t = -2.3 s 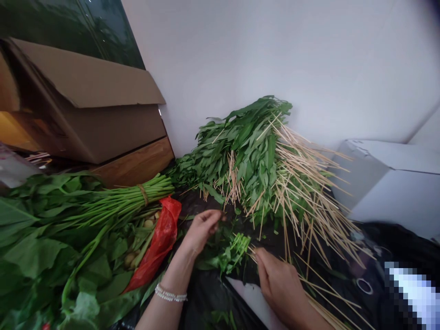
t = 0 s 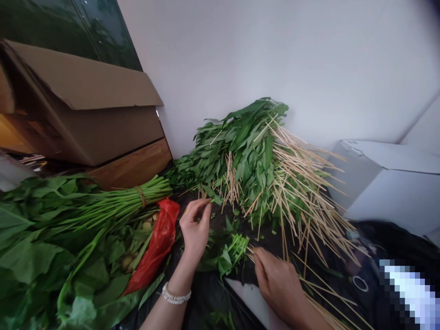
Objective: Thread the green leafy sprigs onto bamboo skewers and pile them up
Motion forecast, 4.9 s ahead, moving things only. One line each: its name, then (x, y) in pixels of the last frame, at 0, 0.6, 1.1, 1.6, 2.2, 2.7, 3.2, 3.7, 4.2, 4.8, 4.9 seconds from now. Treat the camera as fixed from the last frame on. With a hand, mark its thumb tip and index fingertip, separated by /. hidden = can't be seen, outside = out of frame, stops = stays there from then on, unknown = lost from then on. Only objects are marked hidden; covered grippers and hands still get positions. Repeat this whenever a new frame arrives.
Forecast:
bamboo skewer with threaded greens: (246, 248) (250, 245) (254, 241) (253, 241) (252, 244) (290, 227) (295, 224) (290, 225) (293, 224) (287, 226) (287, 226)
green leafy sprig: (205, 211) (215, 220) (221, 227) (224, 233) (225, 240) hidden hidden hidden hidden hidden hidden
left hand: (211, 206)/(211, 202) (235, 218)/(234, 216) (238, 223)/(238, 223) (241, 225)/(239, 226) (242, 230)/(239, 231) (211, 208)/(213, 210) (223, 227)/(224, 229) (232, 252)/(232, 243) (214, 215)/(215, 207) (234, 226)/(236, 224) (232, 224)/(235, 222)
right hand: (258, 258)/(254, 264) (261, 256)/(253, 255) (263, 253)/(254, 248) (263, 254)/(254, 248) (263, 256)/(252, 248) (292, 237)/(285, 237) (297, 233)/(290, 232) (291, 235)/(285, 234) (294, 234)/(287, 232) (289, 237)/(282, 235) (289, 238)/(281, 236)

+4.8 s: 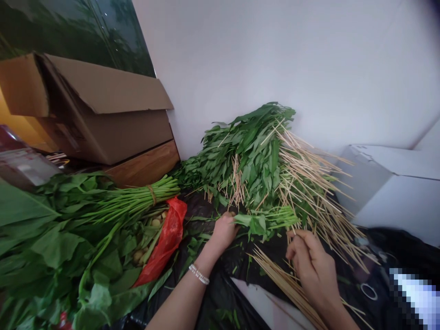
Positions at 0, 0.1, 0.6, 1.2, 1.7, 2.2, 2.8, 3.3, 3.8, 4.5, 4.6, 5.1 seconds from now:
bamboo skewer with threaded greens: (293, 227) (293, 227) (265, 245) (260, 241) (260, 241) (260, 241) (258, 241) (257, 242) (260, 244) stops
green leafy sprig: (221, 218) (222, 218) (216, 218) (230, 230) (231, 231) (230, 232) (237, 236) (238, 236) (237, 238) hidden hidden hidden
left hand: (239, 227)/(242, 225) (238, 225)/(241, 223) (225, 208)/(224, 205) (245, 225)/(243, 222) (245, 226)/(243, 222) (245, 226)/(243, 223) (252, 235)/(252, 229) (255, 237)/(255, 237) (248, 227)/(248, 228) (217, 214)/(222, 210) (219, 218)/(226, 212) (226, 212)/(228, 207)
right hand: (295, 238)/(288, 237) (295, 239)/(287, 237) (276, 252)/(269, 262) (268, 250)/(260, 250) (269, 251)/(260, 250) (268, 251)/(260, 250) (267, 251)/(259, 252) (265, 251)/(258, 257) (265, 249)/(261, 259) stops

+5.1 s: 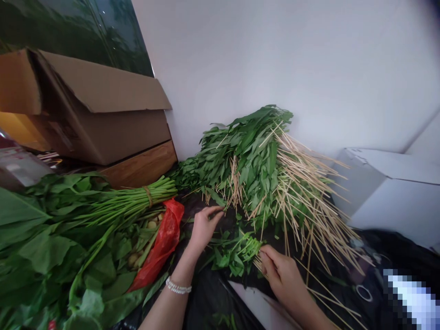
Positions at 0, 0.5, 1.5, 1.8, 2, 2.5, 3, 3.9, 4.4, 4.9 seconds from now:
green leafy sprig: (214, 216) (225, 225) (228, 231) (229, 231) (229, 233) (230, 235) hidden hidden hidden hidden
green leafy sprig: hidden hidden hidden hidden hidden hidden hidden (222, 222) (227, 230) (227, 231)
left hand: (224, 214)/(226, 209) (240, 224)/(241, 223) (242, 226)/(242, 225) (242, 226)/(243, 226) (243, 227)/(243, 227) (244, 230)/(243, 230) (218, 214)/(221, 213) (231, 222)/(233, 218) (243, 232)/(243, 226) (242, 227)/(242, 226)

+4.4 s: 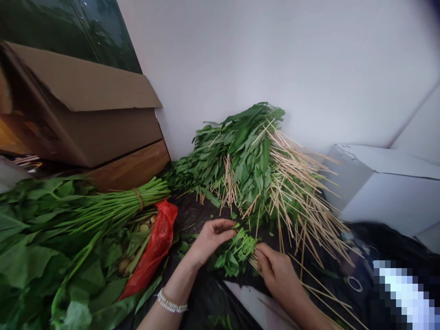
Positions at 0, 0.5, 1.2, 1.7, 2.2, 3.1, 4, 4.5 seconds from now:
bamboo skewer with threaded greens: (253, 245) (254, 245) (253, 244) (248, 242) (247, 241) (267, 192) (240, 159) (269, 111)
left hand: (237, 231)/(237, 225) (235, 227)/(236, 226) (240, 229)/(239, 230) (238, 229)/(236, 229) (233, 225)/(234, 225) (233, 233)/(235, 226) (219, 223)/(226, 216) (224, 224)/(225, 212)
right hand: (257, 252)/(255, 262) (257, 252)/(255, 262) (258, 252)/(253, 258) (259, 252)/(250, 252) (258, 253)/(249, 252) (291, 226)/(283, 220) (280, 181)/(272, 178) (283, 122)/(277, 116)

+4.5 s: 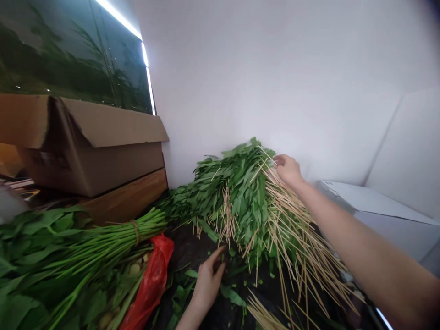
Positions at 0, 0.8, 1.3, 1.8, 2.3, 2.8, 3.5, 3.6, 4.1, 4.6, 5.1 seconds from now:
large bundle of leafy greens: (70, 264) (70, 264) (42, 277) (41, 270) (100, 318) outside outside outside outside outside outside
brown straw tie: (136, 231) (136, 231) (136, 231) (137, 230) (190, 271) (196, 285) (196, 285) (198, 283) (195, 280) (193, 282) (199, 282)
left hand: (226, 262)/(226, 248) (217, 264)/(217, 248) (148, 234)/(144, 219) (113, 254)/(128, 219) (162, 312)/(185, 275) outside/(188, 308) outside/(194, 317) outside/(195, 317) outside/(199, 329) outside outside
right hand: (277, 164)/(272, 158) (277, 313)/(252, 291) unknown

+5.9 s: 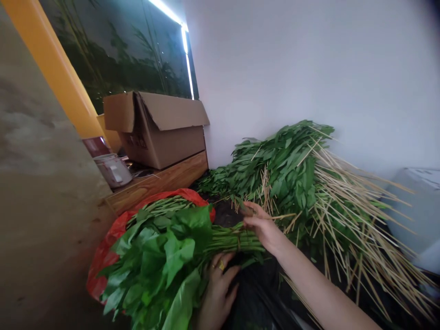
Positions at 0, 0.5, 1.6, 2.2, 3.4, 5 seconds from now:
large bundle of leafy greens: (182, 255) (185, 258) (184, 260) (184, 262) (185, 257) (183, 205)
brown straw tie: (240, 233) (232, 230) (246, 240) (234, 234) hidden hidden
left hand: (232, 281)/(244, 271) (233, 288)/(246, 272) (235, 293)/(246, 277) (236, 299)/(247, 281) (222, 270)/(226, 265) (158, 199)/(154, 194)
right hand: (246, 218)/(245, 204) (296, 187)/(280, 180) (239, 238)/(239, 235) (228, 231)/(228, 228) (208, 230)/(219, 231) (216, 251)/(214, 256)

